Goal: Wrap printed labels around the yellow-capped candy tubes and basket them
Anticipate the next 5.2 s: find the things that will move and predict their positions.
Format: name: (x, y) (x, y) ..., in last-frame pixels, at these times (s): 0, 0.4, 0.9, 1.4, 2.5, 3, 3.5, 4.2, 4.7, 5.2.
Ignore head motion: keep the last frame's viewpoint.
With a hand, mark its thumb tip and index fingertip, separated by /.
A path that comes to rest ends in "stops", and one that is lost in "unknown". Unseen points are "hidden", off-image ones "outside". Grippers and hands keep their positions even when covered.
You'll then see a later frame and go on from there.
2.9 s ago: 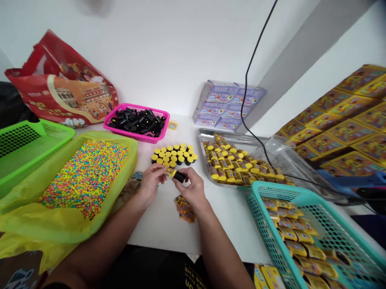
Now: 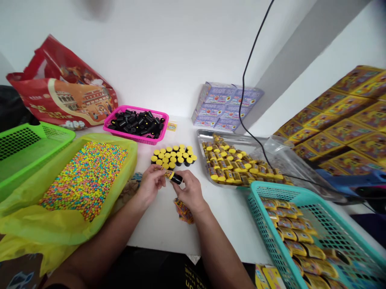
black candy tube with yellow cap: (176, 178) (174, 179) (174, 179) (173, 180) (182, 174) (176, 178) (178, 183) (179, 190) (180, 194) (181, 193)
yellow printed label sleeve: (169, 173) (168, 174) (168, 175) (167, 176) (167, 171) (171, 180) (184, 187) hidden hidden hidden
left hand: (167, 170)/(161, 169) (166, 168)/(160, 168) (167, 169)/(162, 167) (167, 169)/(162, 167) (167, 168)/(162, 165) (179, 186)/(173, 182) (181, 191)/(183, 190) (187, 195)/(174, 197) stops
right hand: (175, 181)/(174, 174) (171, 182)/(170, 170) (170, 182)/(169, 173) (171, 182)/(168, 173) (176, 175)/(182, 169) (171, 177)/(180, 175) (183, 180)/(183, 183) (186, 187)/(187, 189) (186, 193)/(188, 191) (187, 194)/(184, 193)

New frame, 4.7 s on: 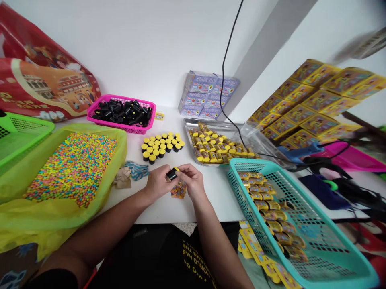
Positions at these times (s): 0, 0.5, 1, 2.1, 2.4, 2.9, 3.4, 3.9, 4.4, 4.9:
black candy tube with yellow cap: (172, 174) (172, 173) (174, 174) (182, 181) (189, 179) (189, 179) (189, 177) (185, 176) stops
yellow printed label sleeve: hidden hidden (181, 176) (175, 177) (180, 176) (180, 175) (174, 170) (174, 172) stops
left hand: (177, 177)/(168, 179) (177, 176)/(167, 178) (177, 176)/(170, 179) (177, 169)/(174, 170) (178, 171)/(175, 166) (179, 172)/(174, 175) (173, 165)/(168, 168) (174, 166)/(169, 169) stops
right hand: (177, 172)/(179, 170) (178, 173)/(175, 173) (181, 173)/(177, 172) (180, 179)/(176, 173) (186, 176)/(183, 175) (186, 174)/(185, 174) (181, 178)/(191, 168) (179, 178)/(182, 171) (177, 180)/(182, 171) (180, 180)/(185, 177)

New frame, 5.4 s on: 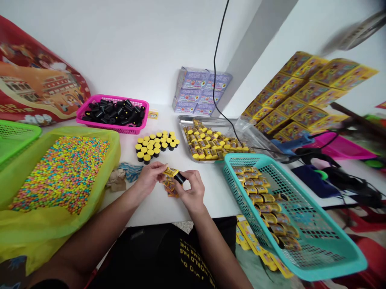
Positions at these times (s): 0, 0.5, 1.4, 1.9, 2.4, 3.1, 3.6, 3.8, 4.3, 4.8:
black candy tube with yellow cap: (179, 177) (178, 178) (176, 179) (176, 178) (176, 178) (173, 178) (173, 178) (176, 176) (171, 174) (167, 181)
yellow printed label sleeve: (171, 173) (170, 173) (170, 173) (171, 173) (169, 172) (167, 171) (168, 172) (169, 169) (168, 162) (162, 170)
left hand: (168, 166)/(166, 170) (168, 166)/(166, 170) (169, 166)/(164, 172) (169, 166)/(166, 172) (166, 164)/(164, 166) (165, 164)/(165, 165) (166, 165)/(165, 164) (163, 164)/(159, 158) (165, 168)/(167, 172) (156, 163)/(157, 166)
right hand: (178, 179)/(179, 174) (177, 179)/(178, 175) (175, 181)/(176, 176) (175, 182)/(175, 178) (173, 182)/(175, 169) (170, 182)/(171, 169) (171, 181)/(171, 174) (173, 178)/(173, 173) (171, 176)/(170, 169) (168, 180)/(166, 175)

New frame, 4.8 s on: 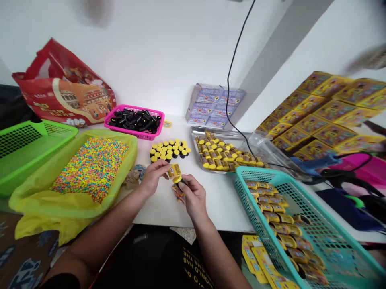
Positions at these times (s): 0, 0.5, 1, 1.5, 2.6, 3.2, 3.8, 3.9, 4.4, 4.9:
black candy tube with yellow cap: (179, 183) (192, 184) (193, 186) (189, 190) (182, 191) (180, 190) (178, 192) (178, 193) (178, 191) (184, 188)
yellow printed label sleeve: (174, 172) (183, 176) (185, 180) (180, 182) (174, 186) (173, 186) (172, 186) (172, 186) (172, 184) (180, 179)
left hand: (170, 165)/(170, 168) (179, 172)/(177, 178) (181, 176)/(178, 183) (175, 172)/(176, 180) (171, 180)/(172, 182) (171, 180)/(170, 183) (170, 179)/(171, 185) (170, 179)/(171, 186) (170, 177)/(170, 178) (172, 178)/(175, 172)
right hand: (180, 182)/(178, 177) (191, 186)/(191, 179) (190, 188)/(195, 184) (186, 192)/(190, 188) (181, 198)/(179, 195) (179, 198)/(176, 194) (177, 196)/(178, 182) (177, 196)/(177, 183) (176, 194)/(177, 184) (184, 187)/(183, 183)

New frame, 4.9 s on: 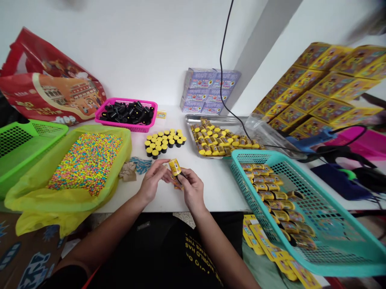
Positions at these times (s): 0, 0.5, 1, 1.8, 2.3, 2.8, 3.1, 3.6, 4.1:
left hand: (166, 167)/(169, 161) (170, 163)/(170, 168) (177, 167)/(174, 173) (171, 161)/(174, 171) (169, 162)/(170, 169) (167, 164)/(171, 169) (167, 163)/(171, 167) (166, 164)/(166, 170) (162, 163)/(170, 167)
right hand: (179, 175)/(178, 171) (180, 175)/(178, 171) (186, 169)/(181, 172) (181, 175)/(187, 171) (177, 180)/(182, 174) (176, 180)/(181, 174) (176, 181)/(179, 173) (174, 180)/(173, 170) (182, 171)/(180, 169)

